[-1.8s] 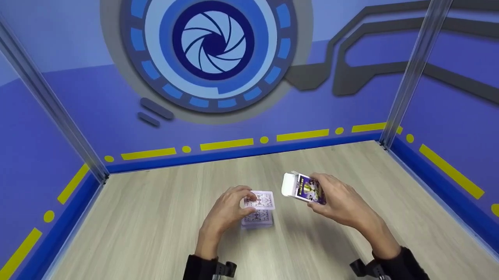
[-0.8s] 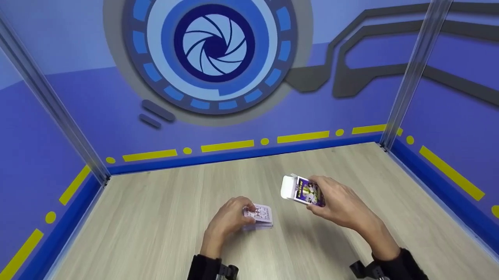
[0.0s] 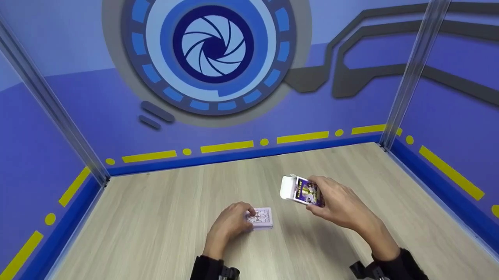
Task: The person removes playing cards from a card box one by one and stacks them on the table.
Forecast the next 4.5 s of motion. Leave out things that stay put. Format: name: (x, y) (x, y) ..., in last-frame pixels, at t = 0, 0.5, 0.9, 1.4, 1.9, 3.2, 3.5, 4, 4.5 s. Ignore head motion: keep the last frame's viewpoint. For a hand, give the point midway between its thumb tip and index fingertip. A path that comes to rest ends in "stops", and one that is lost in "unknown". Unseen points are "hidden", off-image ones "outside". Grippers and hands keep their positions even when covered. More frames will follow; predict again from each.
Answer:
purple card box: (309, 192) (309, 192) (308, 192) (303, 196) (301, 201) (302, 199) (302, 199) (302, 199) (308, 193)
playing card: hidden hidden hidden hidden hidden (278, 199) (273, 200) (273, 200) (267, 194)
left hand: (254, 223) (255, 223) (258, 198) (282, 195) (285, 198) (275, 201) (282, 208) (282, 209) (270, 203)
right hand: (310, 196) (310, 196) (309, 196) (304, 199) (302, 203) (302, 202) (303, 202) (302, 202) (308, 197)

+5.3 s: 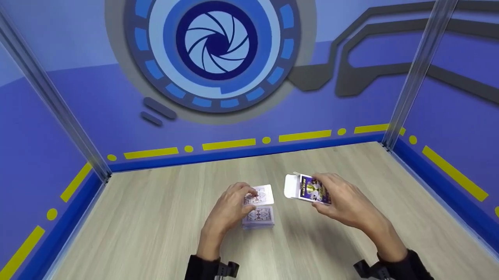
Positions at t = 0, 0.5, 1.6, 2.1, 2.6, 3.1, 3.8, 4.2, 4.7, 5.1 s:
purple card box: (313, 189) (313, 190) (313, 191) (313, 191) (312, 191) (306, 195) (302, 199) (303, 199) stops
playing card: (257, 195) (259, 206) (261, 214) (260, 215) (254, 215) stops
left hand: (258, 203) (258, 212) (258, 220) (258, 221) (261, 192) (286, 196) (287, 201) (284, 199) (281, 194) (281, 202)
right hand: (315, 193) (314, 194) (313, 195) (313, 195) (312, 195) (307, 198) stops

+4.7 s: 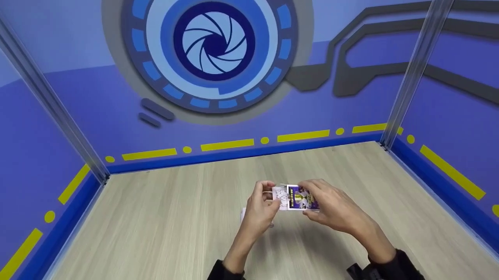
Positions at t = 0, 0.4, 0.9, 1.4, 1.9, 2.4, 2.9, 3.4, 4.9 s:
purple card box: (302, 198) (304, 196) (303, 197) (308, 192) stops
playing card: (280, 198) (280, 197) (277, 199) (268, 191) (257, 190) (257, 200) (258, 209) (258, 212) (248, 217)
left hand: (280, 194) (280, 202) (282, 208) (272, 203) (260, 201) (260, 208) (260, 214) (258, 218) (269, 191)
right hand: (304, 200) (304, 199) (303, 200) (309, 195) stops

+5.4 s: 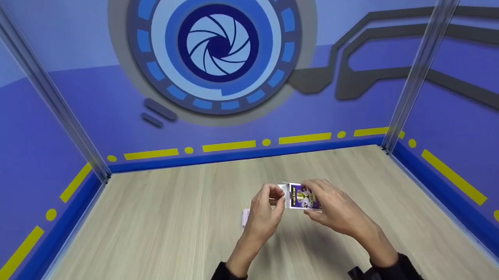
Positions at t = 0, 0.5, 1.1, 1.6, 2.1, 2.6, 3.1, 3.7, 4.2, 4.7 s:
purple card box: (305, 197) (302, 200) (300, 202) (302, 198) (302, 200) (305, 197) (311, 192) stops
playing card: hidden hidden hidden (278, 199) (277, 201) (276, 198) (271, 194) (259, 195) (256, 204) (259, 211)
left hand: (286, 197) (286, 201) (285, 204) (277, 197) (286, 210) (284, 207) (272, 203) (258, 203) (253, 211) (256, 217)
right hand: (305, 200) (303, 202) (301, 205) (302, 203) (303, 203) (305, 201) (311, 196) stops

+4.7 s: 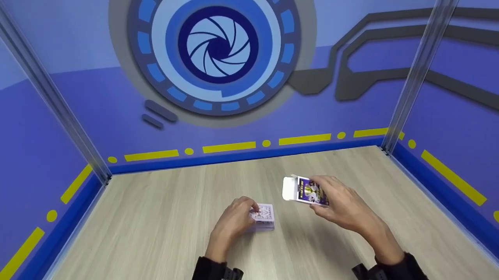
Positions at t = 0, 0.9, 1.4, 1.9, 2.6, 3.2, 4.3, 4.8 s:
purple card box: (312, 191) (312, 192) (312, 192) (311, 193) (304, 198) stops
left hand: (256, 218) (256, 223) (258, 224) (262, 197) (283, 195) (284, 201) (277, 204) (284, 210)
right hand: (312, 195) (312, 196) (312, 196) (312, 196) (305, 201) (301, 205) stops

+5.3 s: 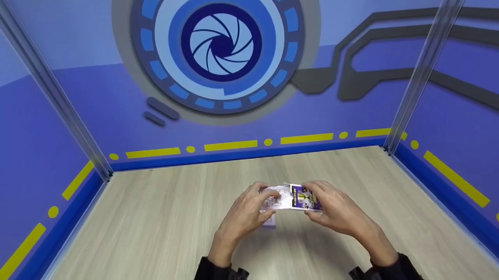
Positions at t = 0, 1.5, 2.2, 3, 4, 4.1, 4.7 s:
playing card: (275, 198) (261, 211) (260, 214) (260, 216) (272, 220) (272, 220) hidden
left hand: (280, 206) (261, 216) (259, 221) (262, 222) (282, 189) (284, 191) (286, 197)

